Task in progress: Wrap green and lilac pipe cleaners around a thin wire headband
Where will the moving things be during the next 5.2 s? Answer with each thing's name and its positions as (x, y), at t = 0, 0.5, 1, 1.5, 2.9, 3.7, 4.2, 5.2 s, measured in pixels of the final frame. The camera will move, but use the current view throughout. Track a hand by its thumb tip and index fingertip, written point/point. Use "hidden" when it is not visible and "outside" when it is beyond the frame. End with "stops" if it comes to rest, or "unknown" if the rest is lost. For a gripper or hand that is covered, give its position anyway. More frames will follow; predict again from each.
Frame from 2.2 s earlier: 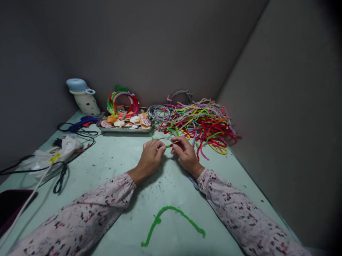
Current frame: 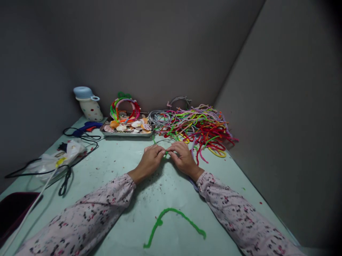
green pipe cleaner: (165, 151) (165, 151) (167, 149) (172, 152) (163, 164) (153, 150) (152, 150) (150, 143)
left hand: (165, 151)/(166, 155) (165, 151)/(166, 156) (164, 151)/(165, 148) (168, 155)/(171, 157) (168, 153)/(165, 152) (169, 153)/(165, 154) (168, 153)/(166, 153) (167, 152)/(164, 156)
right hand: (169, 153)/(166, 152) (169, 153)/(166, 152) (177, 146)/(174, 145) (178, 145)/(176, 144) (171, 151)/(169, 152) (170, 152)/(168, 153) stops

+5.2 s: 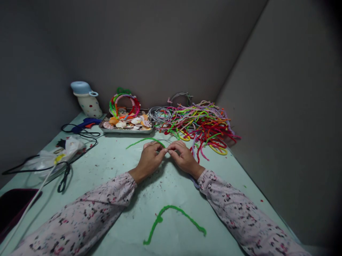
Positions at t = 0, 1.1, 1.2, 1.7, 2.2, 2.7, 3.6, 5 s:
green pipe cleaner: (151, 139) (152, 137) (152, 137) (155, 133) (155, 132) (156, 133) (168, 146) (168, 148)
left hand: (167, 149)/(165, 153) (166, 148)/(163, 154) (166, 148)/(163, 153) (166, 149)/(165, 148) (167, 149)/(168, 148) (168, 149)/(169, 146) (167, 149)/(167, 148) (167, 150)/(166, 150)
right hand: (169, 151)/(167, 151) (168, 152)/(166, 152) (168, 151)/(167, 151) (171, 148)/(169, 148) (171, 149)/(169, 148) (171, 149)/(169, 148) (170, 149)/(169, 144) (170, 149)/(168, 150)

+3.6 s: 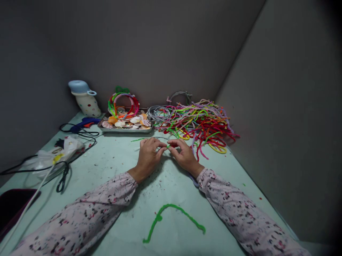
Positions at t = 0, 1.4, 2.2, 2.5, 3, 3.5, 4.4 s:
left hand: (166, 148)/(166, 147) (166, 149)/(165, 148) (166, 148)/(165, 149) (166, 149)/(165, 151) (166, 147)/(165, 152) (166, 148)/(165, 152) (160, 144)/(161, 141)

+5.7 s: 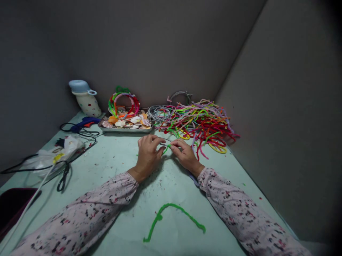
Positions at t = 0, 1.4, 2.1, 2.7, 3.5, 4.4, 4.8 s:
green pipe cleaner: (165, 151) (162, 158) (157, 160) (151, 142) (152, 136) (153, 133) (154, 133)
left hand: (164, 147)/(164, 142) (167, 149)/(166, 148) (169, 149)/(167, 149) (168, 149)/(165, 149) (167, 147)/(165, 149) stops

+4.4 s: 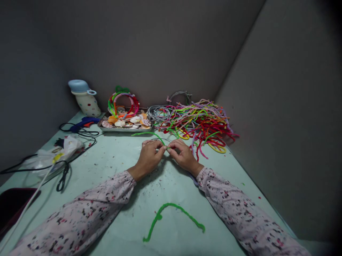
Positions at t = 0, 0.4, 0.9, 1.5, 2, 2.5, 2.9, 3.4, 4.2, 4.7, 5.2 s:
green pipe cleaner: (153, 133) (153, 133) (159, 131) (159, 130) (161, 141) (168, 146) stops
left hand: (166, 146)/(163, 151) (166, 146)/(164, 152) (167, 148)/(165, 144) (167, 147)/(168, 146) (167, 147)/(169, 145) (167, 147)/(167, 146) (167, 147)/(167, 147) (167, 148)/(166, 149) stops

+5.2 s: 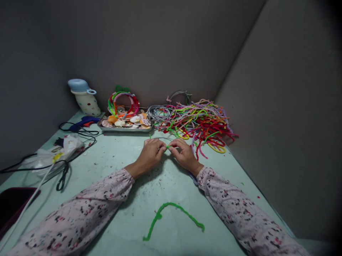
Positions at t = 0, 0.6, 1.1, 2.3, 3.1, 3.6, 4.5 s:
green pipe cleaner: (167, 146) (166, 147) (170, 144) (166, 159) (164, 162) (162, 164) (154, 148)
left hand: (166, 147)/(165, 151) (159, 143)/(160, 142) (162, 149)/(168, 150) (168, 148)/(166, 144) (168, 148)/(166, 146) stops
right hand: (169, 147)/(169, 148) (174, 143)/(172, 143) (175, 142)/(174, 142) (171, 146)/(170, 147) stops

